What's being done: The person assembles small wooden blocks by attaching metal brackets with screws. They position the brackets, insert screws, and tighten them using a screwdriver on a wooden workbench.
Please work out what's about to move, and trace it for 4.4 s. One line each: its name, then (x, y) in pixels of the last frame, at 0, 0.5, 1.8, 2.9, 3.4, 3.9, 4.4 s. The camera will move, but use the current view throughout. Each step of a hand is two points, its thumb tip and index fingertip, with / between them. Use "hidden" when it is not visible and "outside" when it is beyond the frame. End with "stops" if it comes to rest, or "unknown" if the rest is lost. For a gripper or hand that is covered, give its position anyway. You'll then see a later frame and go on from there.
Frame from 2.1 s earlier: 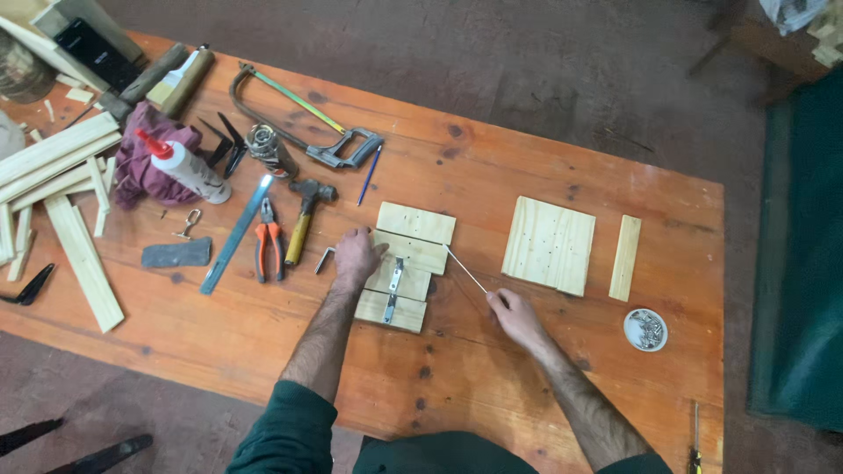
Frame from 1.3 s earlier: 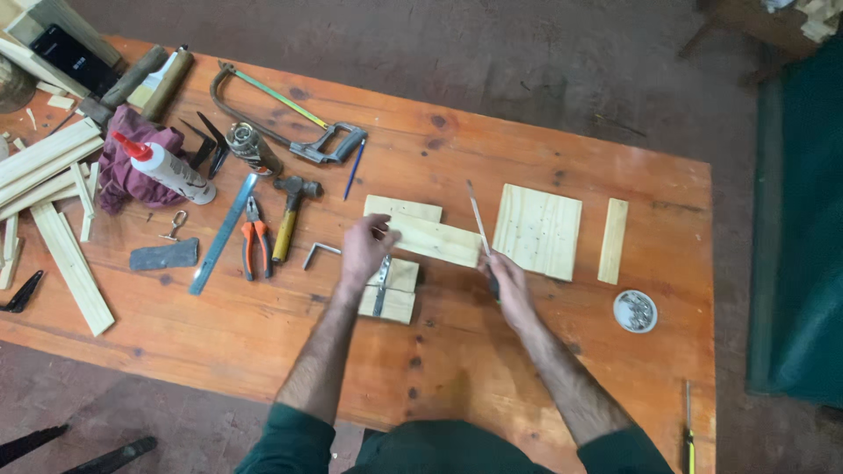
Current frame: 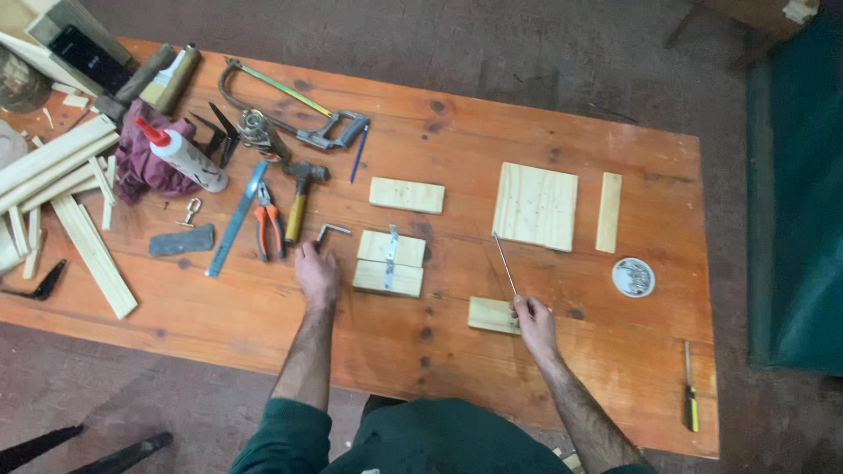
screwdriver with black and green handle: (511, 282) (489, 276) (594, 305) (545, 299) (552, 296) (552, 295) (529, 292)
small rectangular wooden block: (508, 317) (508, 317) (514, 318) (513, 333) (529, 331) (527, 333) (520, 333)
metal L-bracket: (327, 230) (329, 223) (510, 315) (497, 325) (514, 334) (511, 334) (519, 329)
left hand: (332, 248)/(321, 241) (323, 242)/(321, 239) (506, 302)/(514, 298) (485, 312)/(483, 306) (517, 319)/(516, 315) (517, 315)/(516, 311) (506, 341)/(507, 311)
right hand: (518, 294)/(514, 302) (496, 291)/(490, 301) (587, 323)/(583, 322) (538, 334)/(547, 322) (543, 329)/(557, 316) (542, 332)/(555, 315) (521, 325)/(532, 311)

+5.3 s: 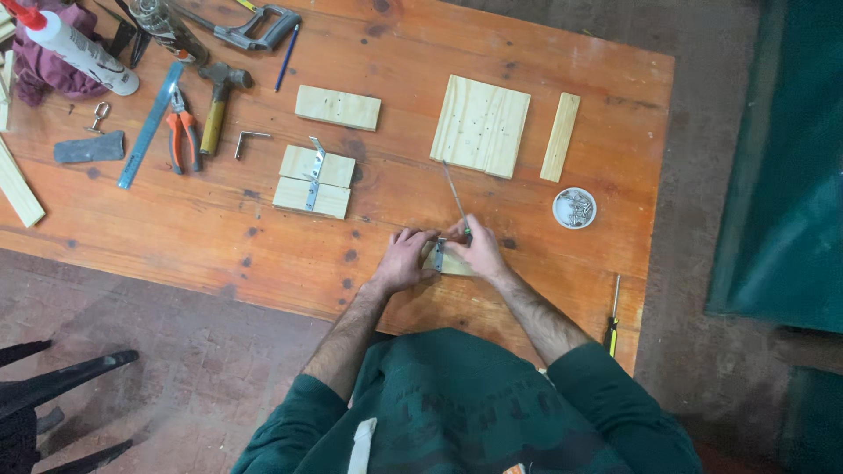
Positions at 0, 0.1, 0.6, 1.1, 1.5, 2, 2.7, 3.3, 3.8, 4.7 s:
screwdriver with black and green handle: (462, 211) (473, 209) (589, 216) (613, 222) (614, 229) (613, 224) (489, 214) (483, 229) (490, 236) (495, 253)
small metal screw: hidden hidden hidden hidden hidden hidden (428, 214) (438, 247) stops
left hand: (434, 276)/(439, 234) (435, 277)/(439, 235) (464, 258)/(459, 203) (567, 217)/(571, 218) (574, 215)/(574, 213) (572, 201)/(573, 197) (426, 217)/(430, 212) (436, 251)/(438, 245) stops
right hand: (447, 247)/(458, 233) (455, 245)/(471, 232) (555, 232)/(572, 234) (585, 235)/(598, 238) (589, 243)/(602, 245) (587, 237)/(597, 241) (483, 230)/(487, 225) (478, 247)/(481, 245) (490, 256)/(492, 251) (513, 263)/(504, 250)

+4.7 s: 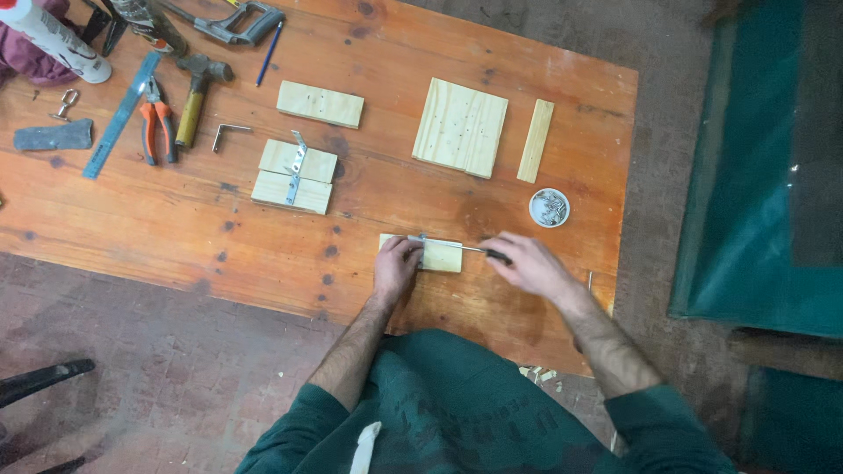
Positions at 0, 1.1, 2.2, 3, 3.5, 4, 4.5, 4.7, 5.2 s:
screwdriver with black and green handle: (474, 249) (438, 241) hidden hidden hidden hidden hidden hidden hidden
right hand: (492, 259)/(483, 246) (452, 242)/(452, 237) (420, 234)/(421, 233) (419, 233)/(420, 224) (419, 233)/(418, 229) (418, 237)/(416, 236) (414, 236)/(416, 238) (415, 241)/(417, 241) (420, 244)/(420, 244)

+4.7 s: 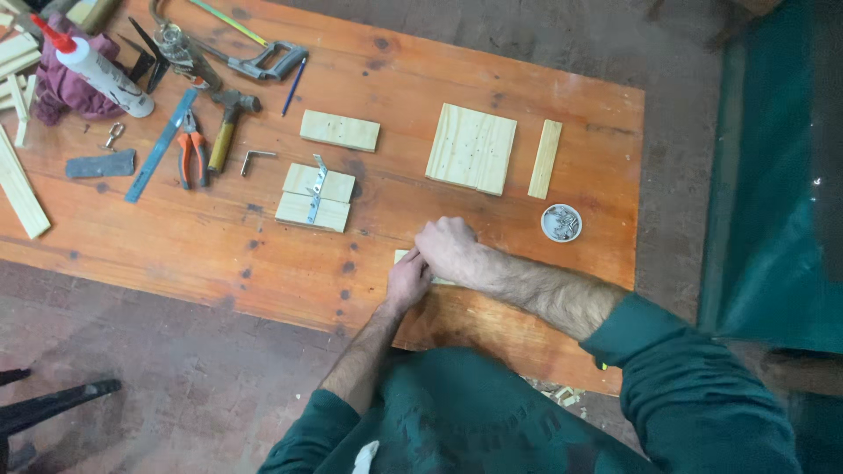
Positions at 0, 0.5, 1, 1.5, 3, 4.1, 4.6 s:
left hand: (430, 268)/(430, 264) (435, 271)/(430, 265) (435, 265)/(432, 263) (434, 266)/(430, 253) (437, 270)/(441, 251) (439, 271)/(445, 249) (443, 270)/(448, 246)
right hand: (430, 255)/(431, 255) (434, 257)/(434, 257) (440, 256)/(440, 255) (432, 243)/(432, 247) (457, 252)/(455, 259) (453, 255)/(453, 261) (448, 256)/(447, 262)

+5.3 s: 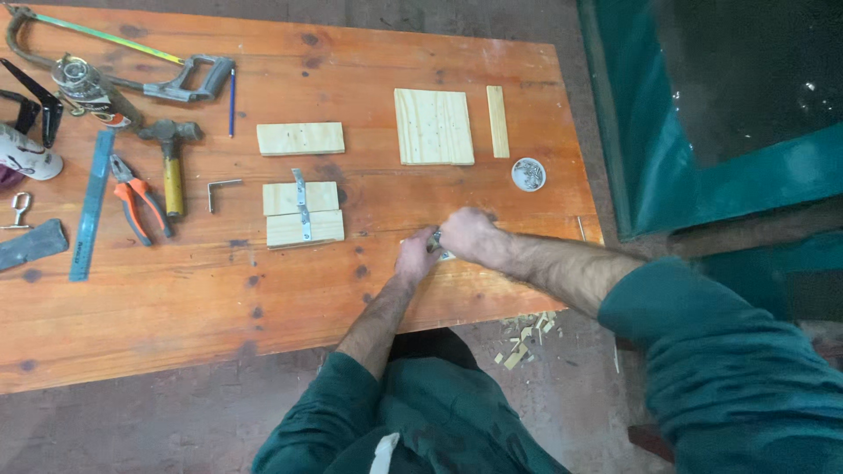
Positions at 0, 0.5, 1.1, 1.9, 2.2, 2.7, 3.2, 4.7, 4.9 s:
screwdriver with black and green handle: hidden hidden (472, 235) (501, 230) (501, 237) (501, 237) (501, 237) (513, 237) (526, 235)
small rectangular wooden block: (440, 246) (439, 245) (441, 246) (443, 252) (448, 247) (459, 240) (459, 240) (440, 251) (440, 250)
metal L-bracket: (437, 242) (440, 243) (441, 245) (442, 252) (443, 246) (449, 243) (455, 239) (440, 246) (439, 245)
small metal screw: hidden hidden hidden hidden hidden hidden (511, 197) (446, 255) (447, 254)
left hand: (442, 249)/(441, 227) (439, 244)/(439, 226) (440, 246)/(440, 225) (443, 250)/(444, 245) (446, 248)/(445, 242) (467, 218)/(470, 221) (442, 235)/(440, 230) (443, 258)/(448, 256) (449, 259)/(450, 254)
right hand: (458, 235)/(462, 244) (450, 234)/(451, 242) (479, 234)/(497, 244) (505, 247)/(509, 242) (521, 214)/(526, 214) (530, 187)/(529, 187) (511, 199)/(511, 195) (532, 250)/(531, 237) (548, 239)/(543, 224)

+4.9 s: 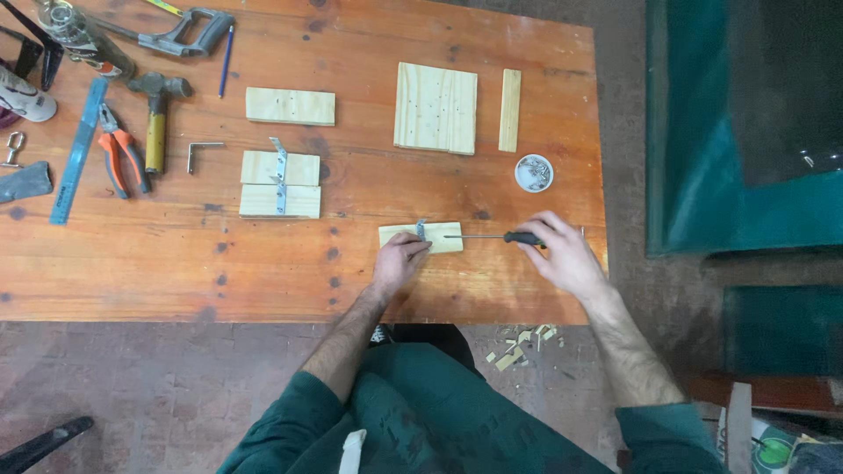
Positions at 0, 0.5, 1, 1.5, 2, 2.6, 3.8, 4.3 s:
screwdriver with black and green handle: (498, 237) (457, 237) (448, 238) (440, 238) (433, 240) (426, 244) hidden hidden
left hand: (428, 250)/(430, 244) (423, 251)/(422, 228) (424, 251)/(425, 233) (423, 251)/(425, 236) (423, 252)/(424, 233) (424, 252)/(426, 235) (425, 245)/(427, 242) (425, 245)/(430, 242)
right hand: (522, 244)/(518, 228) (477, 243)/(472, 229) (466, 244)/(462, 234) (453, 243)/(456, 237) (444, 250)/(441, 231) (430, 235)/(440, 233) (427, 231)/(442, 225) (437, 235)/(443, 219)

